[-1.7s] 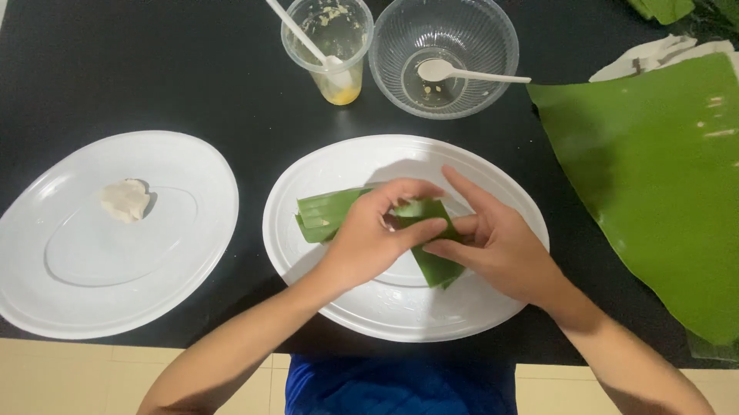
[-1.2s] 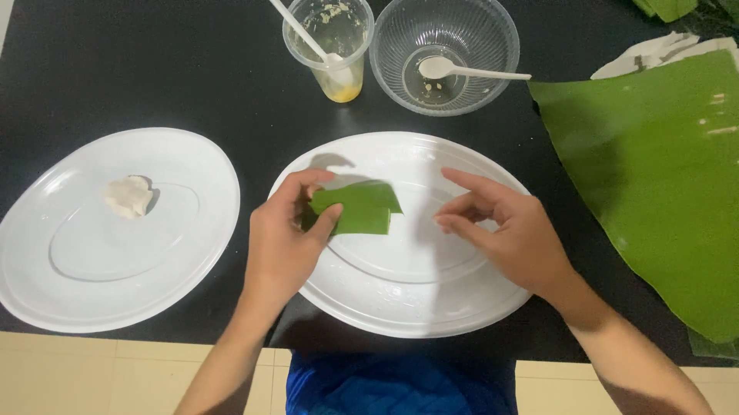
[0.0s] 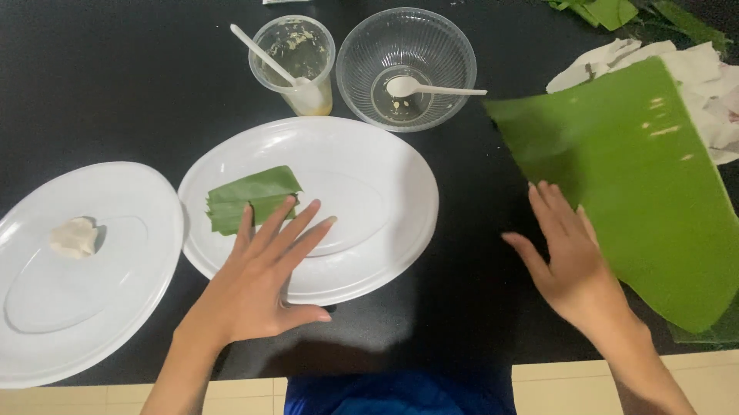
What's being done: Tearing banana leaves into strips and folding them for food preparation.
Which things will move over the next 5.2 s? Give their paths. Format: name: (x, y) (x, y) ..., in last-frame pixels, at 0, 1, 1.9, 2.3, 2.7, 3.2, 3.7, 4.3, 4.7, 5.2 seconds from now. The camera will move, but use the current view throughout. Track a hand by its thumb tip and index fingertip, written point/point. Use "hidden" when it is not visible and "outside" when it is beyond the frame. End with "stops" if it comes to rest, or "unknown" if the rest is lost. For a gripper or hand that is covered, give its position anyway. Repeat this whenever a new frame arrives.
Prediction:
large banana leaf: (633, 184) (583, 262) (454, 278) (441, 262) stops
left hand: (333, 316)/(332, 222) (434, 249)/(437, 224) (397, 231)/(380, 189) (381, 213)/(361, 172) (381, 216)/(362, 177) (379, 220)/(365, 181) (382, 222)/(366, 186) (380, 223)/(365, 186) (379, 228)/(367, 187) (389, 225)/(373, 188)
right hand: (507, 239)/(532, 187) (515, 212)/(558, 162) (431, 226)/(422, 174) (404, 214)/(404, 223) (394, 217)/(404, 229) (393, 222)/(398, 228) (395, 222)/(399, 232) (395, 219)/(403, 231) (396, 218)/(406, 237) (403, 220)/(413, 233)

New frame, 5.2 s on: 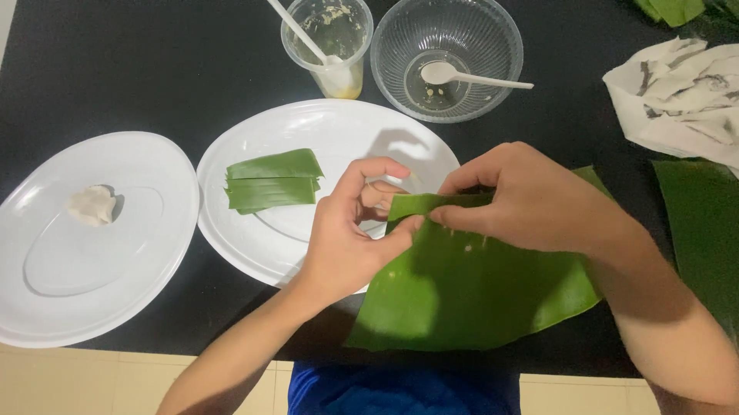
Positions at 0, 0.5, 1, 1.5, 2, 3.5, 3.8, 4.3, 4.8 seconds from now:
large banana leaf: (476, 265) (475, 267) (469, 268) (471, 272) (474, 276) (479, 279) (479, 278) (478, 256) (504, 238)
left hand: (418, 221)/(406, 181) (418, 210)/(403, 175) (416, 212)/(403, 178) (421, 222)/(411, 196) (425, 236)/(413, 195) (419, 230)/(419, 233) (431, 266)/(434, 264) (423, 245)/(426, 204) (426, 242)/(423, 216)
right hand: (434, 217)/(443, 232) (425, 212)/(416, 208) (437, 205)/(425, 212) (439, 204)/(454, 229) (440, 215)/(450, 234) (431, 221)/(432, 226) (436, 207)/(450, 219) (448, 175)/(436, 175) (478, 133)/(462, 138)

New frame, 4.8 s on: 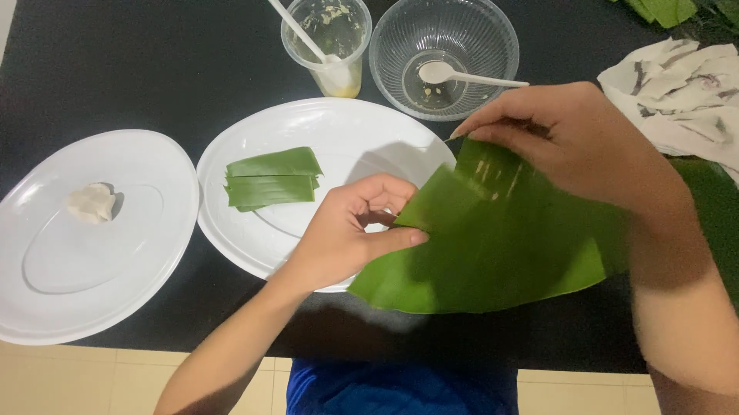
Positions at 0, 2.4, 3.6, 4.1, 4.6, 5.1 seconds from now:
large banana leaf: (502, 231) hidden (635, 224) stops
banana leaf strip: (418, 213) (435, 187) (442, 188) (437, 180) (419, 207) (412, 221)
left hand: (426, 237)/(423, 212) (420, 206)/(427, 178) (404, 186)/(401, 158) (454, 224)/(462, 193) (430, 204)/(406, 137) (436, 201)/(452, 194)

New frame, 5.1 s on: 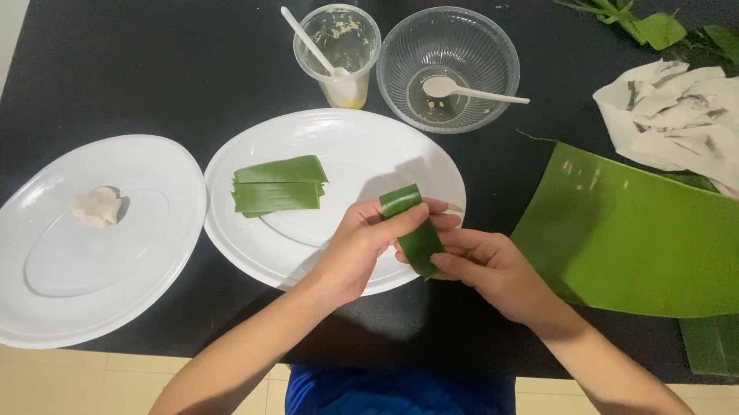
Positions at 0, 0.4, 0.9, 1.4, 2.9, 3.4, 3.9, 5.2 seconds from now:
banana leaf strip: (412, 229) (413, 235) (415, 240) (410, 243) (434, 221) (451, 246) (407, 191) (422, 227)
left hand: (436, 210)/(452, 204) (418, 195)/(439, 195) (408, 192)/(434, 187) (399, 191)/(426, 187) (417, 204)/(421, 163) (427, 211)/(435, 193) (425, 212)/(416, 178) (412, 217)/(399, 222)
right hand: (426, 258)/(403, 238) (433, 262)/(406, 245) (439, 266)/(411, 248) (436, 268)/(407, 250) (454, 255)/(435, 219) (459, 249)/(435, 231) (443, 227)/(434, 200) (424, 218)/(419, 222)

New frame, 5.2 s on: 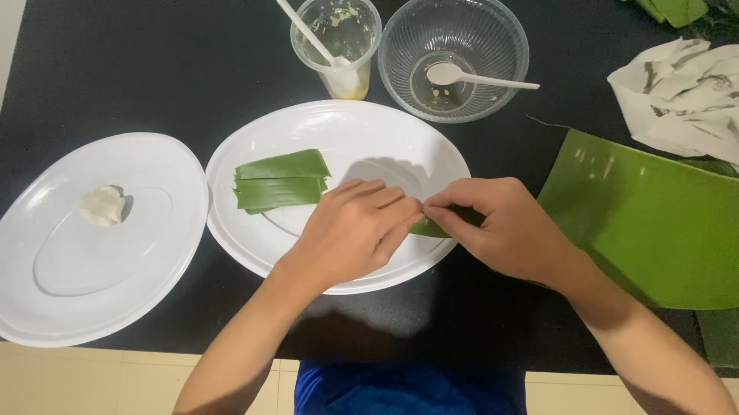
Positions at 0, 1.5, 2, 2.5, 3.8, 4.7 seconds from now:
left hand: (417, 213)/(404, 218) (415, 216)/(417, 225) (416, 214)/(419, 227) (414, 201)/(419, 207) (422, 217)/(425, 223) (425, 227)/(428, 236)

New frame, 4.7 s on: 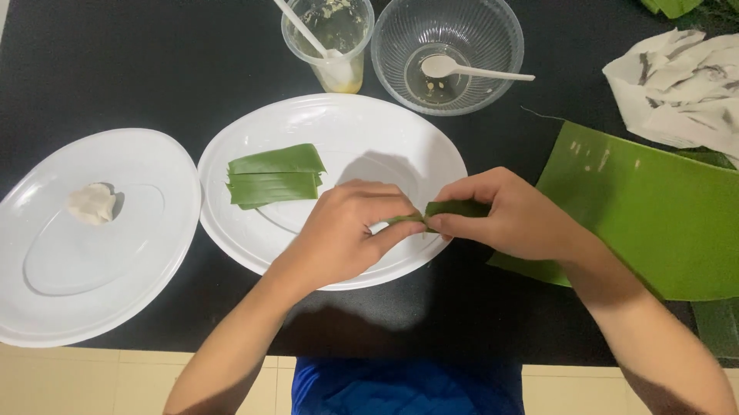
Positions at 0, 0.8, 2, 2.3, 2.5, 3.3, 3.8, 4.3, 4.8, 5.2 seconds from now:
large banana leaf: (633, 218) (633, 218) (633, 218) (633, 218) (633, 218) (622, 220) (622, 240) (547, 282) (487, 273) (479, 272)
banana leaf strip: (430, 214) (429, 212) (410, 201) (408, 209) (374, 214) (276, 177) stops
left hand: (420, 223)/(423, 231) (413, 220)/(416, 221) (403, 188)/(397, 167) (413, 196)/(394, 165) (382, 214)/(376, 171) (373, 285)/(385, 245) (383, 284)/(391, 233) (474, 254)/(477, 176) (429, 216)/(420, 169) (426, 215)/(417, 163)
right hand: (433, 220)/(422, 226) (432, 220)/(427, 227) (432, 187)/(422, 168) (426, 191)/(412, 161) (418, 204)/(405, 165) (595, 175)/(623, 127) (581, 195)/(622, 150) (529, 215)/(513, 200) (451, 211)/(442, 172) (442, 211)/(436, 171)

